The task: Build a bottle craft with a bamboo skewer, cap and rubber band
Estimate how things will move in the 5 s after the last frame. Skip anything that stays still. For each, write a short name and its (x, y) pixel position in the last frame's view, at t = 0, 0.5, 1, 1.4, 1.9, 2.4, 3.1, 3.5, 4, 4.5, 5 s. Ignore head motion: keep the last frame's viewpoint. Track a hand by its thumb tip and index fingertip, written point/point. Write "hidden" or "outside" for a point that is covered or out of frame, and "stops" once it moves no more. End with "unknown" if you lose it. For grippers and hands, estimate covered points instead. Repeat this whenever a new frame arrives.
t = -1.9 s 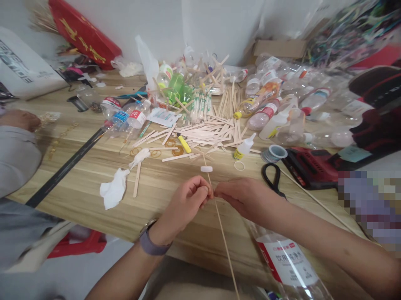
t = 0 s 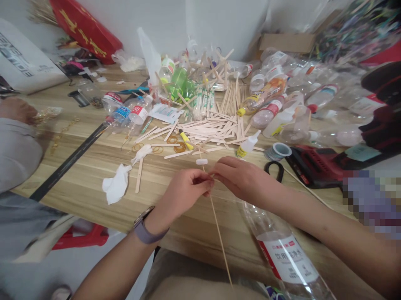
bamboo skewer with white cap: (214, 213) (213, 211) (211, 210) (201, 186) (201, 214) (204, 213) (208, 213) (209, 216) (213, 217) (216, 219) (215, 213)
left hand: (214, 181)/(214, 189) (214, 181)/(214, 185) (211, 182)/(209, 182) (203, 180)/(208, 182) (207, 179)/(215, 181) (206, 179)/(214, 178) (213, 180)/(208, 169) (215, 179)/(211, 182) (212, 175)/(204, 176) (215, 176)/(213, 181) (214, 183)/(213, 188)
right hand: (217, 175)/(212, 180) (215, 179)/(212, 182) (213, 186)/(211, 192) (216, 186)/(213, 189) (215, 181)/(211, 183) (213, 178)/(210, 181) (217, 178)/(213, 179) (219, 179)/(215, 180) (225, 185)/(212, 181) (225, 187)/(218, 194) (222, 191)/(219, 198)

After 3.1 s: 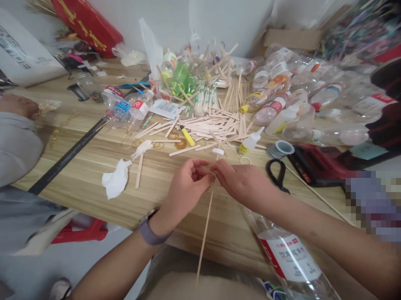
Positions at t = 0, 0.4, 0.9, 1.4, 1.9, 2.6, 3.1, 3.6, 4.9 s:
bamboo skewer with white cap: (209, 208) (210, 211) (214, 213) (217, 214) (216, 209) (216, 208) (220, 209) stops
left hand: (214, 175)/(209, 165) (217, 175)/(212, 177) (214, 170)/(205, 171) (216, 172)/(215, 176) (215, 179)/(215, 184) (217, 178)/(215, 179) (220, 180)/(217, 177) (218, 183)/(220, 184) (226, 178)/(217, 182)
right hand: (218, 174)/(215, 175) (221, 175)/(217, 176) (227, 181)/(213, 177) (226, 183)/(219, 190) (224, 187)/(220, 194) (229, 180)/(227, 186) (226, 180)/(225, 187) (227, 175)/(224, 178) (225, 178)/(220, 180)

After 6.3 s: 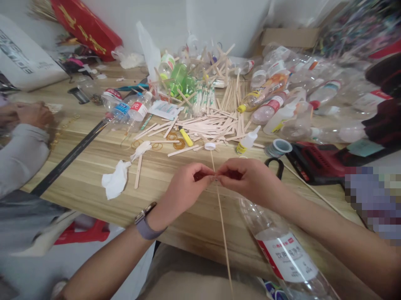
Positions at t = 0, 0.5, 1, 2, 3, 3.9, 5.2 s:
left hand: (214, 176)/(216, 176) (208, 183)/(212, 183) (210, 179)/(214, 181) (202, 180)/(205, 190) (201, 186)/(204, 189) (209, 175)/(206, 182) (217, 185)/(210, 196)
right hand: (221, 180)/(220, 185) (219, 178)/(219, 182) (218, 178)/(220, 183) (233, 173)/(229, 176) (237, 176)/(229, 173) (224, 182)/(216, 187) (214, 198)/(225, 209)

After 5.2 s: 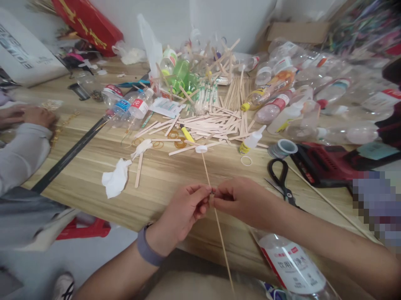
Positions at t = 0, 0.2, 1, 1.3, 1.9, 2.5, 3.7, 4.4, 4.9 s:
bamboo skewer with white cap: (217, 217) (217, 216) (218, 220) (219, 221) (221, 224) (218, 218) (218, 220) (224, 219) (231, 215)
large clear bottle with red and white label: (288, 262) (288, 262) (288, 262) (288, 262) (288, 262) hidden hidden hidden (300, 274)
left hand: (219, 187)/(212, 197) (220, 190)/(214, 201) (219, 199)/(216, 215) (222, 201)/(218, 217) (224, 207)/(220, 224) (218, 205)/(216, 206) (219, 223)/(210, 227) (213, 213)/(215, 226) (217, 197)/(216, 217)
right hand: (216, 199)/(227, 212) (214, 201)/(227, 218) (216, 212)/(234, 231) (217, 217)/(236, 236) (218, 228)/(236, 249) (218, 229)/(222, 245) (219, 252)/(224, 256) (224, 221)/(237, 243) (231, 203)/(221, 201)

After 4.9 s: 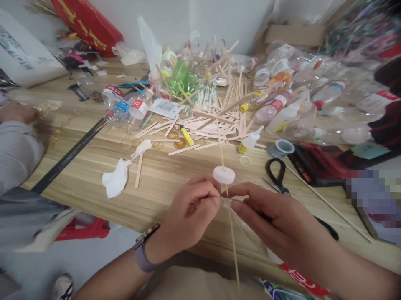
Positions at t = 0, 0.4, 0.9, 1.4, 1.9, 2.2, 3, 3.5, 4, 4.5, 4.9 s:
bamboo skewer with white cap: (230, 212) (233, 209) (212, 221) (221, 222) (219, 220) (214, 220) (218, 220) stops
large clear bottle with red and white label: (294, 267) (297, 262) (301, 259) (303, 259) (302, 261) (302, 262) (304, 260) stops
left hand: (216, 195)/(215, 214) (218, 187)/(222, 202) (219, 186)/(221, 196) (224, 186)/(220, 197) (221, 192)/(230, 195) (217, 191)/(221, 201) (219, 191)/(222, 198) stops
right hand: (230, 201)/(220, 199) (239, 193)/(223, 192) (237, 189)/(228, 189) (235, 190)/(229, 195) (235, 192)/(230, 199) (232, 194)/(221, 202) (236, 192)/(223, 199) (236, 191)/(225, 197) stops

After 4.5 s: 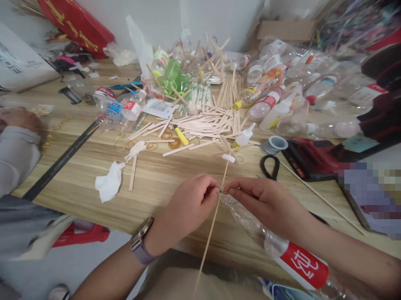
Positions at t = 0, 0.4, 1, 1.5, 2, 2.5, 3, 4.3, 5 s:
bamboo skewer with white cap: (214, 219) (214, 219) (214, 218) (215, 216) (222, 213) (238, 213) (239, 214) (199, 167) (193, 161)
large clear bottle with red and white label: (294, 257) (294, 257) (295, 257) (295, 257) (297, 257) (297, 257) (298, 260) (209, 213) (175, 213)
left hand: (215, 188)/(216, 195) (214, 188)/(216, 196) (218, 192)/(221, 200) (220, 191)/(217, 203) (224, 181)/(222, 190) (227, 177)/(227, 184) (233, 183)/(230, 193) (198, 135)/(201, 146) (202, 144)/(199, 154)
right hand: (229, 189)/(223, 199) (229, 189)/(220, 198) (228, 190)/(223, 202) (228, 190)/(219, 200) (230, 187)/(222, 193) (225, 189)/(217, 199) (224, 197)/(240, 204) (217, 178)/(215, 183) (211, 195)/(201, 191)

